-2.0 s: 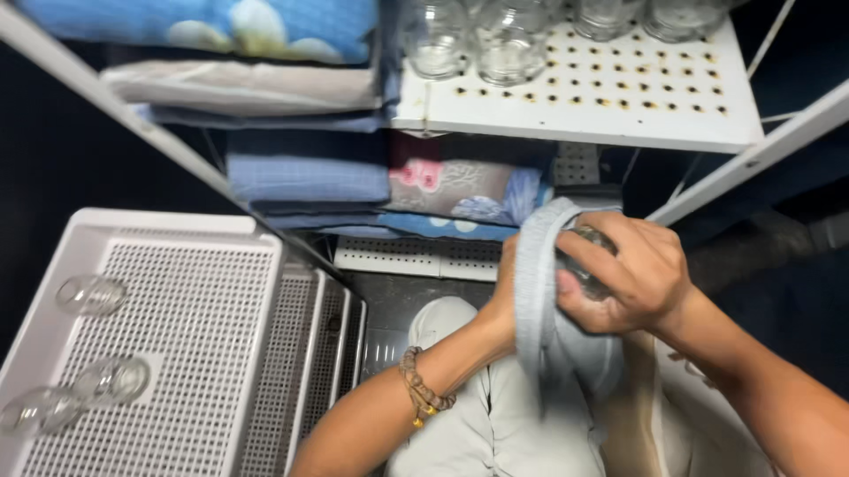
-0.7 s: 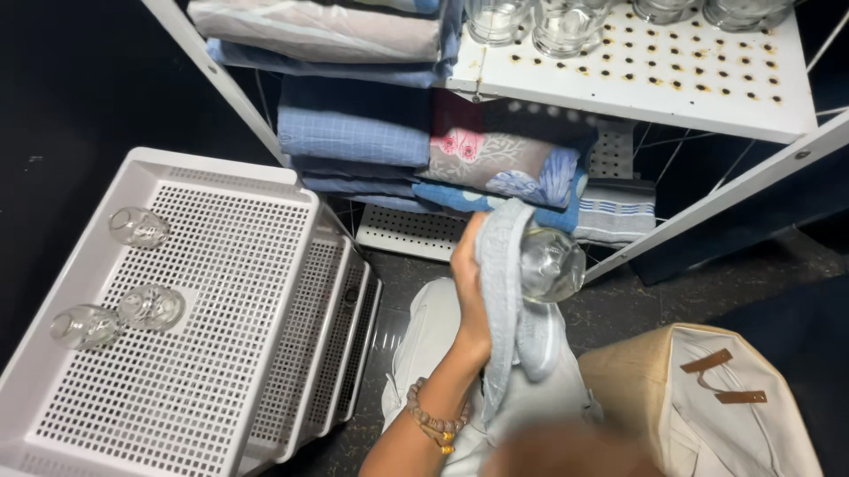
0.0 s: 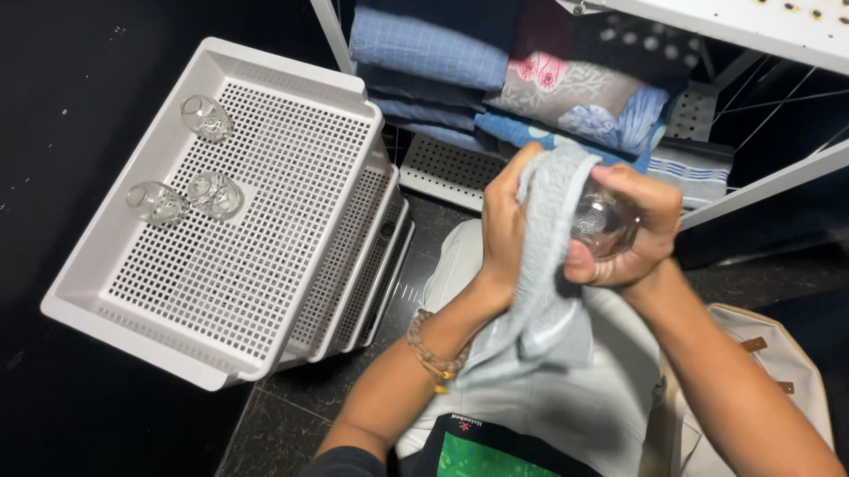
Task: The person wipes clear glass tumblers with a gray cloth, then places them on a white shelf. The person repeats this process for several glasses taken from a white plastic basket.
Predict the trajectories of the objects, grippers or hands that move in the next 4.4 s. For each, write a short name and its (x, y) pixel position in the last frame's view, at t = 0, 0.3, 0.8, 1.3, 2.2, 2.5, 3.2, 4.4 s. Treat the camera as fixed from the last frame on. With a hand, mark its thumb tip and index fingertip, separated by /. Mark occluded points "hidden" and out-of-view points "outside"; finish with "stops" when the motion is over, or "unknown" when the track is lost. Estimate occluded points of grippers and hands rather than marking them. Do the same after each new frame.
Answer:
gray cloth: (547, 265) (538, 197) (521, 234) (527, 244) (527, 233) (517, 253) (538, 236) (533, 255)
clear round glass: (600, 223) (583, 199) (556, 250) (543, 256) (566, 218) (575, 197) (591, 238) (636, 280)
left hand: (552, 173)/(558, 187) (518, 174)/(522, 180) (484, 217)/(507, 190) (492, 215)/(521, 185) (490, 175)/(509, 171) (498, 179)/(517, 144) (545, 230)/(534, 182) (545, 257)/(531, 219)
right hand: (565, 240)/(601, 164) (563, 206)/(573, 172) (519, 263)/(563, 199) (496, 252)/(541, 218) (544, 230)/(562, 184) (595, 213)/(603, 177) (599, 249)/(607, 210) (609, 277)/(641, 258)

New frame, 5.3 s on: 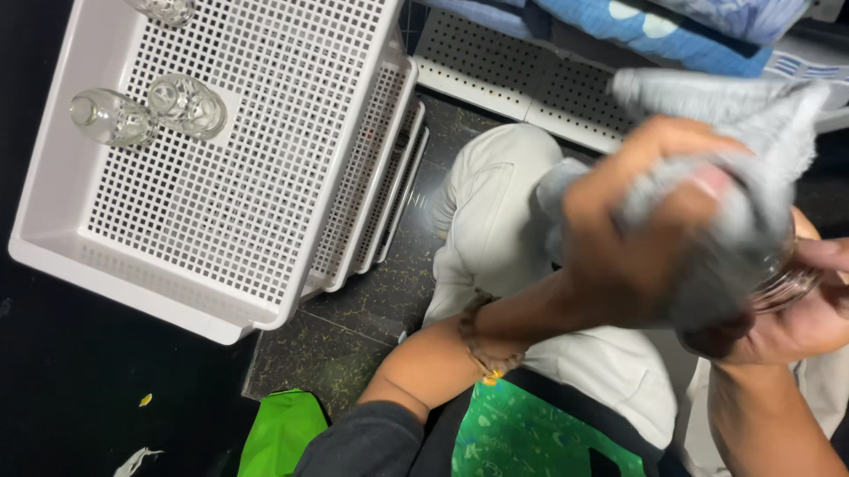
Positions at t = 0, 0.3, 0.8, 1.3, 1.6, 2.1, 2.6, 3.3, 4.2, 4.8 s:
gray cloth: (716, 199) (760, 214) (813, 208) (782, 188) (764, 220) (789, 215) (740, 247) outside outside outside
clear round glass: (769, 265) (795, 260) outside (764, 257) (763, 252) (761, 244) (759, 237) hidden hidden hidden
left hand: (713, 190)/(739, 173) (775, 243)/(798, 199) (814, 216)/(822, 148) (787, 192)/(798, 191) (776, 211)/(769, 156) (795, 219)/(796, 206) (804, 156)/(794, 166) outside outside unknown
right hand: (778, 235)/(786, 256) (772, 232)/(800, 219) outside (736, 250)/(778, 222) (811, 245)/(784, 202) (747, 238)/(749, 211) (771, 247)/(753, 227) outside outside/(838, 132) outside

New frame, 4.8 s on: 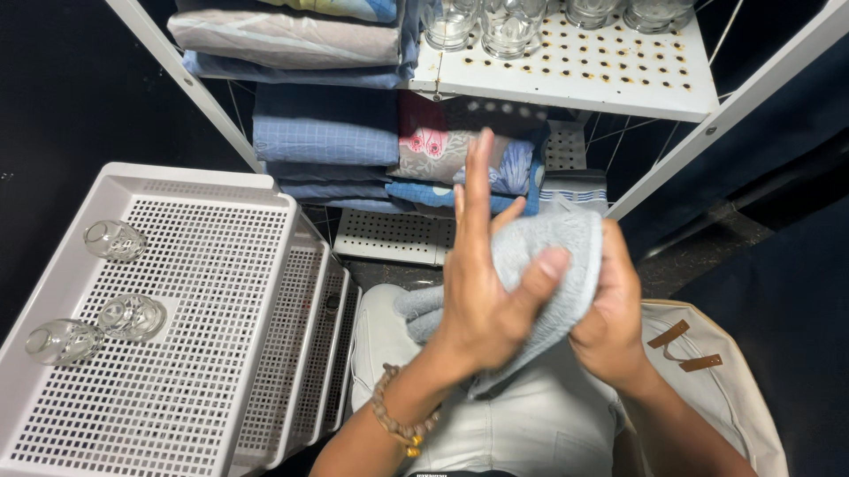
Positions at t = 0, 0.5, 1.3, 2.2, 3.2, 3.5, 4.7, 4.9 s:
gray cloth: (537, 285) (543, 274) (503, 300) (488, 303) (483, 346) (513, 328) (489, 350) (514, 350)
clear round glass: hidden (575, 270) (537, 296) (520, 303) (510, 347) (537, 348) (518, 340) (526, 335)
left hand: (550, 252)/(481, 137) (541, 267)/(535, 224) (514, 256)/(504, 269) (468, 254)/(507, 261) (467, 294)/(510, 308) (487, 355)/(514, 331) (483, 294)/(475, 250) (505, 320)/(514, 311)
right hand: (544, 276)/(559, 229) (575, 269)/(583, 246) (527, 313)/(554, 277) (497, 324)/(534, 285) (480, 368)/(526, 340) (536, 352)/(539, 320) (506, 362)/(521, 330) (509, 374)/(535, 353)

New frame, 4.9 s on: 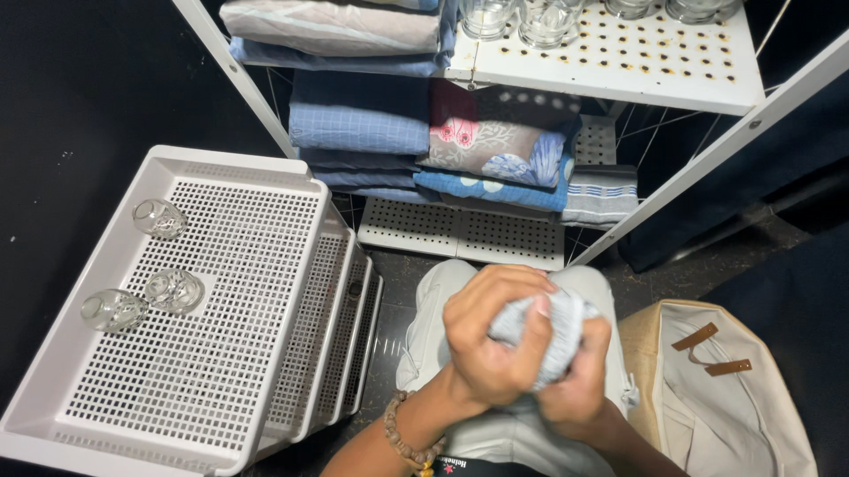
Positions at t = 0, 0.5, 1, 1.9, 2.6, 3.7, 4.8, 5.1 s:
gray cloth: (547, 331) (542, 313) (543, 304) (542, 288) (560, 297) (522, 331) (529, 281) (546, 259)
clear round glass: (555, 321) (574, 309) (571, 325) (569, 338) hidden (556, 309) (575, 256) (588, 241)
left hand: (539, 301)/(547, 294) (541, 280)/(551, 267) (542, 282)/(555, 274) (535, 290)/(549, 269) (575, 290)/(558, 232) (518, 256)/(529, 271) (532, 219)/(533, 244) (552, 219)/(546, 237)
right hand: (535, 360)/(562, 341) (565, 321)/(560, 300) (552, 343)/(577, 319) (538, 345)/(577, 311) (537, 355)/(593, 288) (513, 337)/(558, 270) (561, 265)/(574, 220) (595, 231)/(577, 210)

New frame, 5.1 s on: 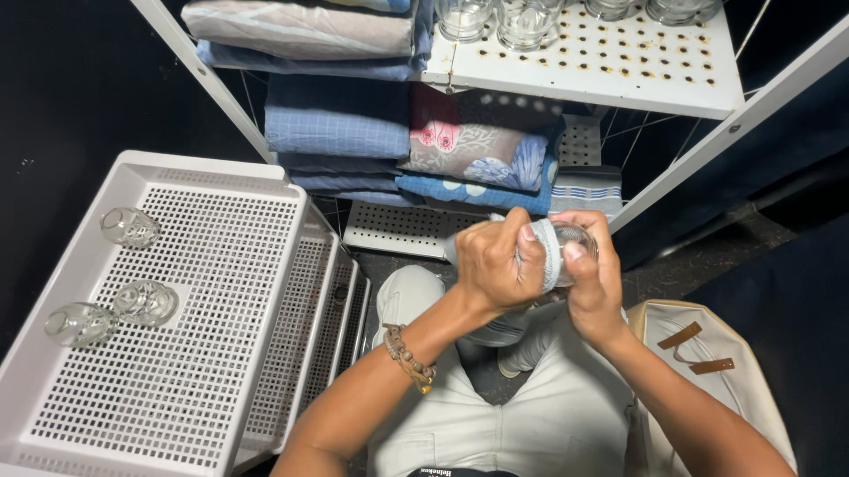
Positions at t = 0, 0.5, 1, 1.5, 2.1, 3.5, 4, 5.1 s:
gray cloth: (524, 272) (516, 304) (512, 192) (530, 235) (512, 199) (519, 191) (519, 196) (515, 200)
clear round glass: (568, 252) (563, 259) (622, 94) (600, 37) (587, 29) (585, 16) stops
left hand: (529, 231)/(524, 248) (545, 217)/(546, 235) (552, 137)/(586, 63) (549, 127)/(565, 40) (555, 120)/(570, 36) (553, 112)/(569, 42) (555, 112)/(570, 42) (560, 111)/(572, 42)
right hand: (574, 242)/(557, 219) (528, 278)/(579, 224) (592, 97)/(650, 49) (567, 44)/(622, 4) (570, 47)/outside (582, 40)/outside (584, 40)/outside (589, 47)/outside

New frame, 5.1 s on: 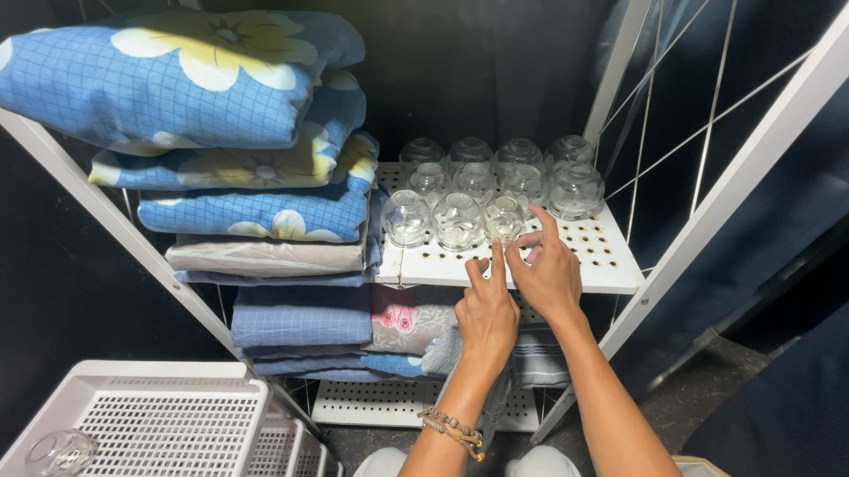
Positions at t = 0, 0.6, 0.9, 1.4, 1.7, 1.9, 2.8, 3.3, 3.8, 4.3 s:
gray cloth: (475, 378) (475, 376) (475, 379) (478, 382) (471, 397) (443, 439) outside outside outside outside
clear round glass: outside outside outside outside outside outside outside outside outside (311, 410)
left hand: (500, 292)/(496, 242) (502, 296)/(496, 243) (501, 297)/(497, 245) (497, 305)/(495, 258) (471, 344)/(493, 290) (424, 377)/(439, 324) outside outside outside (216, 417)/(209, 386)
right hand: (509, 247)/(529, 210) (510, 247)/(521, 222) (514, 250)/(530, 216) (535, 260)/(543, 225) (532, 269)/(550, 239) (465, 320)/(473, 295) outside outside outside (341, 398)/(310, 350)

